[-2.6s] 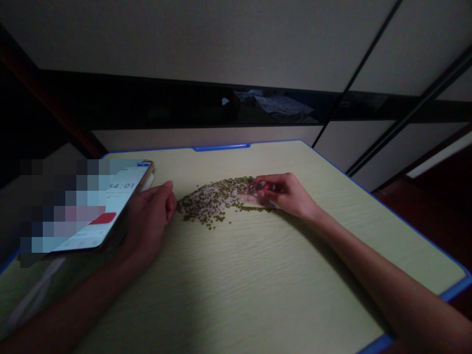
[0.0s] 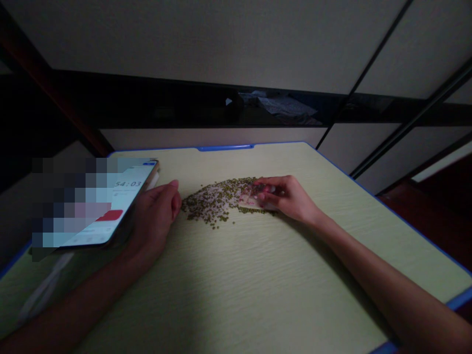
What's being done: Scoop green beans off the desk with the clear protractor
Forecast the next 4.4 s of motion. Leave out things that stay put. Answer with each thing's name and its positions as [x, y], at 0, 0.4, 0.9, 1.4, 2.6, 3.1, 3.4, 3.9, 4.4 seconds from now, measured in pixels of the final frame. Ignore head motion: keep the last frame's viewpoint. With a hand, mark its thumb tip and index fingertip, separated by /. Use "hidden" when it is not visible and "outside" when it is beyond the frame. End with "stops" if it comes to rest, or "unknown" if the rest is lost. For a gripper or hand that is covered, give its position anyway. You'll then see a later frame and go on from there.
clear plastic protractor: [254, 200] [252, 200] [251, 200] [250, 201] [245, 203] [242, 204] stops
batch of green mung beans: [251, 210] [251, 211] [251, 211] [250, 212] [243, 215] stops
right hand: [260, 197]/[251, 187] [259, 198]/[250, 189] [257, 198]/[246, 188] [253, 196]/[242, 189] [250, 199]/[238, 191] [248, 202]/[235, 192] stops

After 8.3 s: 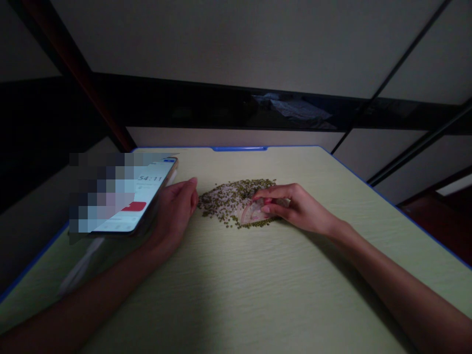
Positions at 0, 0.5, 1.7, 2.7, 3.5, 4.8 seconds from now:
clear plastic protractor: [257, 212] [254, 213] [250, 208] [248, 209] [246, 210] [243, 214]
right hand: [264, 208]/[247, 200] [263, 208]/[247, 201] [258, 206]/[245, 195] [257, 206]/[242, 196] [254, 207]/[238, 197] [252, 211]/[236, 202]

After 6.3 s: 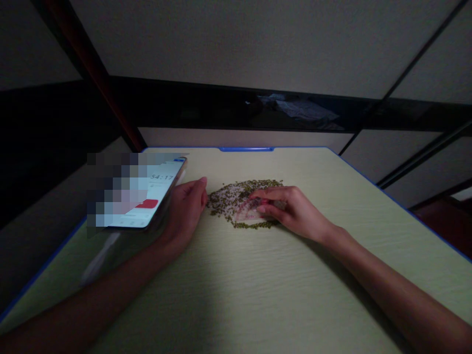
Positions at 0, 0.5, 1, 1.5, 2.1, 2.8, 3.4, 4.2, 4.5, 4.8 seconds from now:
right hand: [260, 208]/[244, 201] [259, 209]/[243, 200] [258, 208]/[242, 198] [257, 208]/[242, 198] [256, 208]/[240, 200] [253, 208]/[238, 199] [255, 211]/[239, 199] [254, 208]/[240, 197] [252, 208]/[238, 196] [252, 208]/[234, 199]

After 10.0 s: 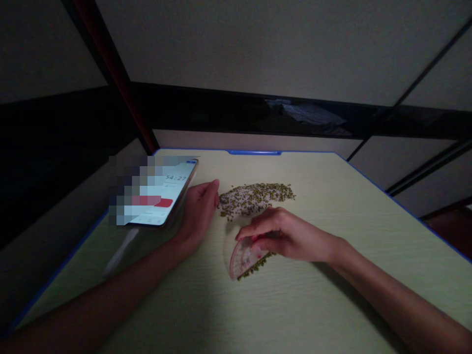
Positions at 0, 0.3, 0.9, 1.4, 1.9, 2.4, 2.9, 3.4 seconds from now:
clear plastic protractor: [247, 258] [247, 268] [239, 294] [287, 200] [305, 206] [295, 209] [282, 219] [272, 232]
batch of green mung beans: [255, 267] [256, 278] [256, 292] [273, 268] [273, 268] [273, 266] [274, 265] [271, 269]
right hand: [251, 249]/[236, 252] [252, 261]/[235, 265] [246, 286]/[222, 288] [291, 200]/[281, 190] [314, 207]/[307, 200] [305, 210]/[301, 202] [292, 220]/[285, 210] [279, 234]/[270, 220]

